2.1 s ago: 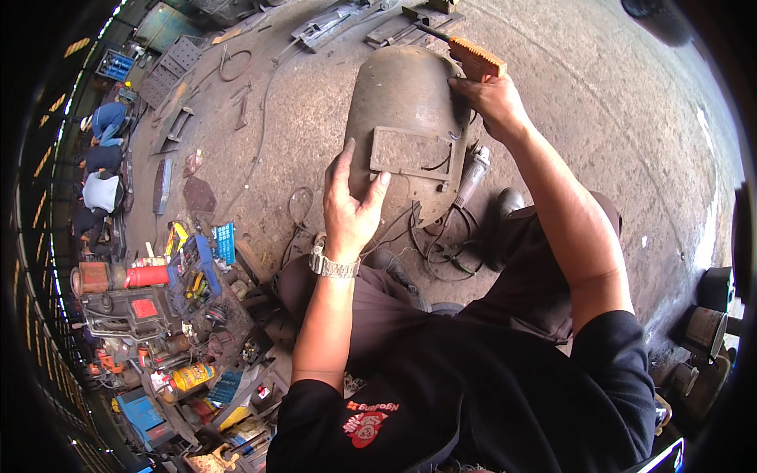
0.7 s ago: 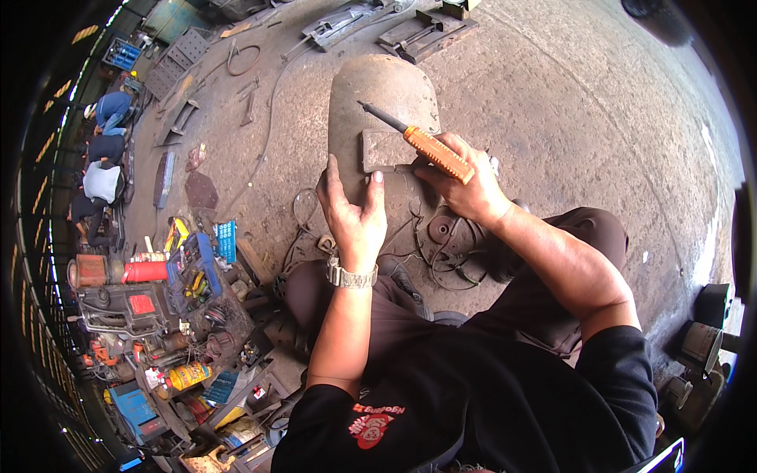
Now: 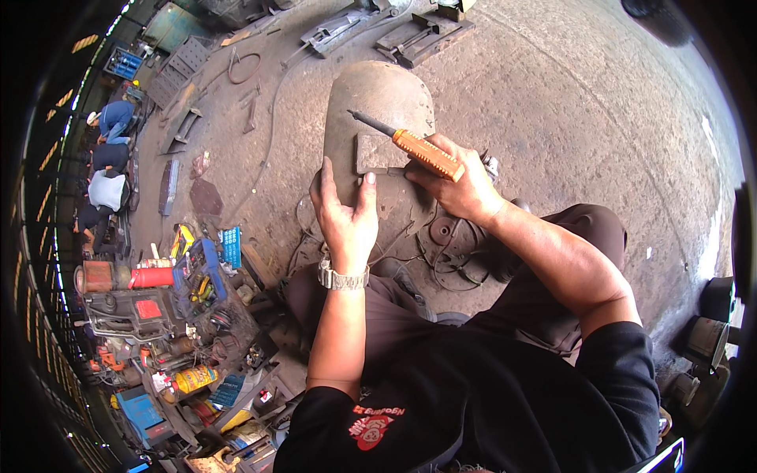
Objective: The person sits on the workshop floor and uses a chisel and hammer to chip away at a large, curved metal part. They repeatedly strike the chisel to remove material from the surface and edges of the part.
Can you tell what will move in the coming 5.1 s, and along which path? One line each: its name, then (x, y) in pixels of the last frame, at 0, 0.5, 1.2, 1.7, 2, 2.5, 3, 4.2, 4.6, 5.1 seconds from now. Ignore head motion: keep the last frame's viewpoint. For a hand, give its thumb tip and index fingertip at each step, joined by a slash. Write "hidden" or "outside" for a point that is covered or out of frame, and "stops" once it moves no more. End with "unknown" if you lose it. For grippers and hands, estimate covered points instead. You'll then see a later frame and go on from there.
grey welding helmet: (377, 140) (380, 138) (381, 134) (391, 146) (393, 142) (388, 137) (388, 135) (379, 134) (376, 144) (378, 144)
orange-handled chisel tool: (413, 147) (414, 146) (415, 143) (417, 141) (422, 137) (424, 132) (421, 132) (429, 124) (424, 130) (422, 134)
small dark lens plate: hidden hidden hidden hidden hidden (379, 178) (379, 177) (369, 190) (382, 196) (382, 185)
left hand: (370, 178)/(324, 160) (367, 178)/(326, 159) (374, 176)/(326, 151) (376, 171)/(347, 150) (393, 179)/(361, 144) (396, 201)/(396, 168) (389, 201)/(394, 180) (371, 196)/(373, 181) (357, 175)/(378, 174) (370, 173)/(382, 191)
right hand: (410, 175)/(416, 152) (412, 177)/(418, 153) (413, 173)/(420, 151) (413, 173)/(423, 150) (418, 168)/(424, 145) (420, 168)/(415, 131) (418, 169)/(423, 140) (415, 158)/(420, 120) (412, 162)/(417, 125) (414, 162)/(422, 137)

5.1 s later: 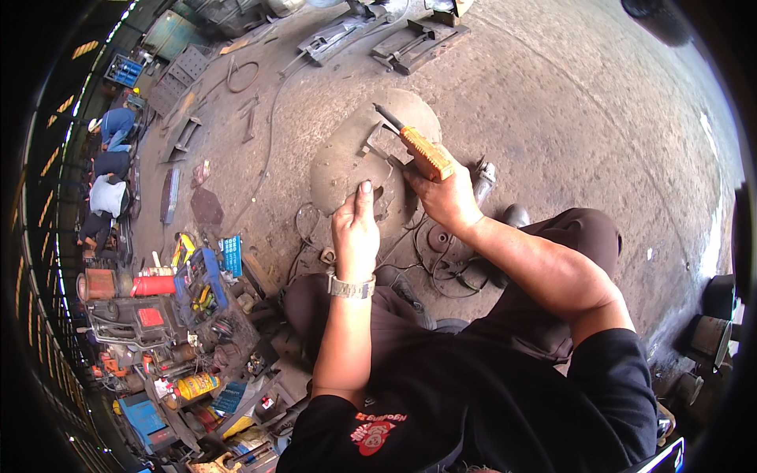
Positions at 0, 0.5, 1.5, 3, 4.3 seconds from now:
grey welding helmet: (371, 154) (373, 170) (393, 172) (414, 152) (414, 154)
orange-handled chisel tool: (415, 143) (425, 112) (415, 137) (409, 150) (415, 128)
left hand: (364, 183)/(377, 201) (357, 188)/(364, 204) (374, 214)/(354, 195) (381, 184)/(383, 188) (384, 198)/(371, 170)
right hand: (407, 172)/(416, 146) (415, 147)/(419, 115) (428, 155)/(421, 133) (407, 177)/(413, 154) (409, 166)/(411, 137)

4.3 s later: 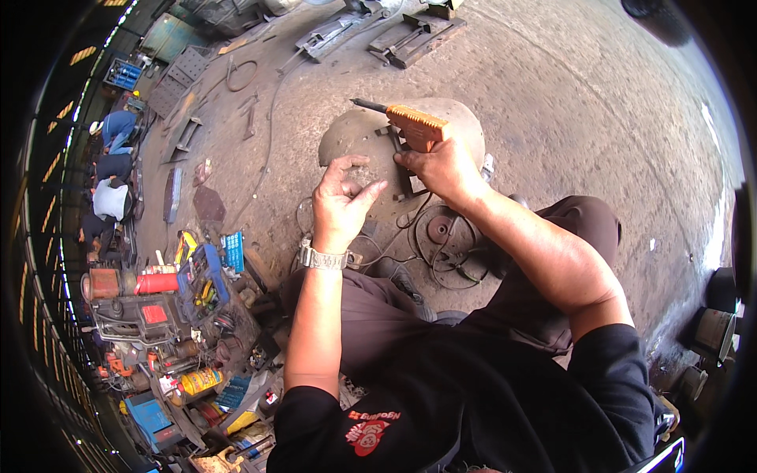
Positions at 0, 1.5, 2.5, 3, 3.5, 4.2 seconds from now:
grey welding helmet: (405, 144) (402, 146) (399, 140) (402, 145) (400, 155) (395, 156)
orange-handled chisel tool: (405, 119) (401, 124) (413, 144) (410, 141) (401, 147) (402, 149)
small dark lens plate: (358, 184) (364, 184) (372, 183) (375, 184) (377, 184) (369, 178)
left hand: (377, 189)/(363, 162) (380, 175)/(362, 178) (387, 175)/(377, 170) (385, 175)/(377, 172) (375, 177)/(371, 162) (383, 179)/(372, 166)
right hand: (400, 156)/(402, 128) (399, 161)/(399, 127) (415, 166)/(419, 152) (411, 163)/(419, 148) (406, 165)/(411, 150) (406, 171)/(413, 151)

